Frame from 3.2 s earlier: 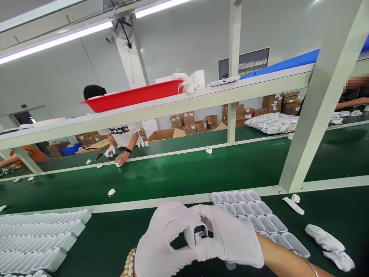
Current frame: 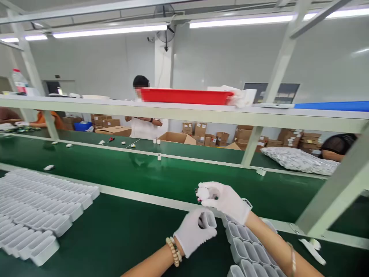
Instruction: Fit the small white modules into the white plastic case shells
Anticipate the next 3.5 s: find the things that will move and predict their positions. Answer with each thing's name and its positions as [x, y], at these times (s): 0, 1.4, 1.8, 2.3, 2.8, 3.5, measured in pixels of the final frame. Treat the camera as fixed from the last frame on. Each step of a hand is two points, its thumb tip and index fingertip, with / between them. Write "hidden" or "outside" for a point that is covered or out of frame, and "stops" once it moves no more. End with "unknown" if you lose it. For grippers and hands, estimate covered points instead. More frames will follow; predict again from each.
white plastic case shell: [209, 220] [211, 230] [206, 224] [215, 232] [213, 232] [230, 254]
small white module: [203, 193] [230, 232] [222, 224] [240, 227] [225, 232] [241, 250]
left hand: [214, 235]/[213, 222] [205, 234]/[217, 221] [204, 230]/[207, 211] [202, 236]/[208, 217] [199, 234]/[208, 217] [216, 262]/[227, 242]
right hand: [196, 204]/[196, 190] [222, 245]/[214, 238] [213, 246]/[208, 218] [226, 230]/[219, 233] [210, 248]/[204, 243] [216, 271]/[225, 273]

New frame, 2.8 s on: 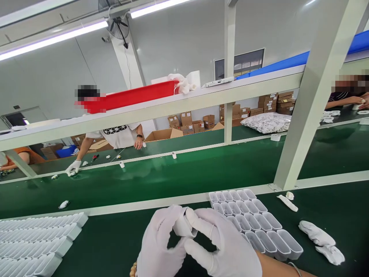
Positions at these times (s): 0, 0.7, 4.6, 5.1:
white plastic case shell: [184, 225] [197, 241] [215, 189] [215, 189]
small white module: [190, 222] [201, 236] hidden hidden
white plastic case shell: [224, 257] [224, 257] [219, 230] [221, 230]
left hand: [178, 229]/[181, 211] [198, 249]/[200, 228] [228, 253]/[221, 240] [211, 231]/[211, 223]
right hand: [188, 239]/[184, 235] [190, 260]/[199, 259] unknown

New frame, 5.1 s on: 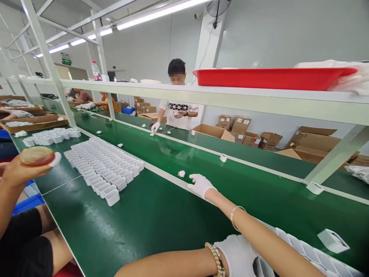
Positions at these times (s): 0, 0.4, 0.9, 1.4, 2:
white plastic case shell: [262, 268] [256, 248] [248, 221] [259, 231] [261, 238]
right hand: [189, 186]/[189, 181] [183, 176]/[185, 177] [273, 231]/[265, 206] [298, 265]/[296, 265] [296, 275]/outside

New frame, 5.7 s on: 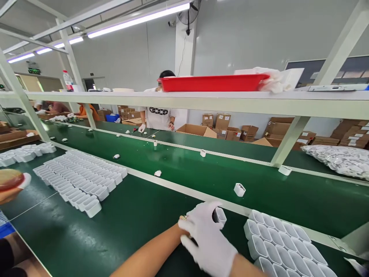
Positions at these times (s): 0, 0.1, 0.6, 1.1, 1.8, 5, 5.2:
white plastic case shell: hidden hidden hidden [215, 193] [221, 210] [261, 197] [261, 197]
small white module: [157, 173] [157, 173] [175, 172] [206, 170] [259, 219] hidden hidden
right hand: [184, 238]/[181, 236] [171, 206]/[172, 206] unknown

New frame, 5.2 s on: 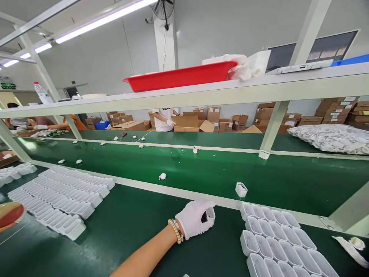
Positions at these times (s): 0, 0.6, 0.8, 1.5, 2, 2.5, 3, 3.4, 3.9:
white plastic case shell: [210, 215] [214, 214] [216, 215] [216, 213] [203, 195] [201, 213] [201, 218] [202, 220] [199, 216]
small white module: [163, 176] [163, 176] [163, 176] [178, 181] [209, 188] hidden hidden hidden hidden
left hand: [211, 224]/[214, 208] [216, 225]/[220, 208] [219, 225]/[221, 209] [219, 226]/[218, 215] [204, 208]/[204, 194] [192, 216]/[208, 204] [190, 220]/[208, 215] [194, 224]/[210, 223] [197, 223]/[205, 204]

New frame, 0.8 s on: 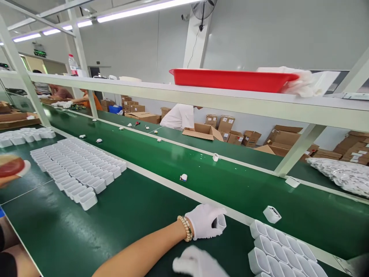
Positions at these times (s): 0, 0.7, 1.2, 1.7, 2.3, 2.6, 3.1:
white plastic case shell: [220, 222] [220, 221] [217, 200] [221, 217] [222, 222] [224, 225] [219, 219]
small white module: [184, 177] [192, 180] [265, 196] hidden hidden hidden hidden
left hand: [222, 233]/[226, 218] [222, 234]/[222, 223] [216, 213]/[218, 199] [210, 218]/[232, 210] [209, 221]/[231, 221] [213, 226]/[233, 230] [214, 226]/[227, 210]

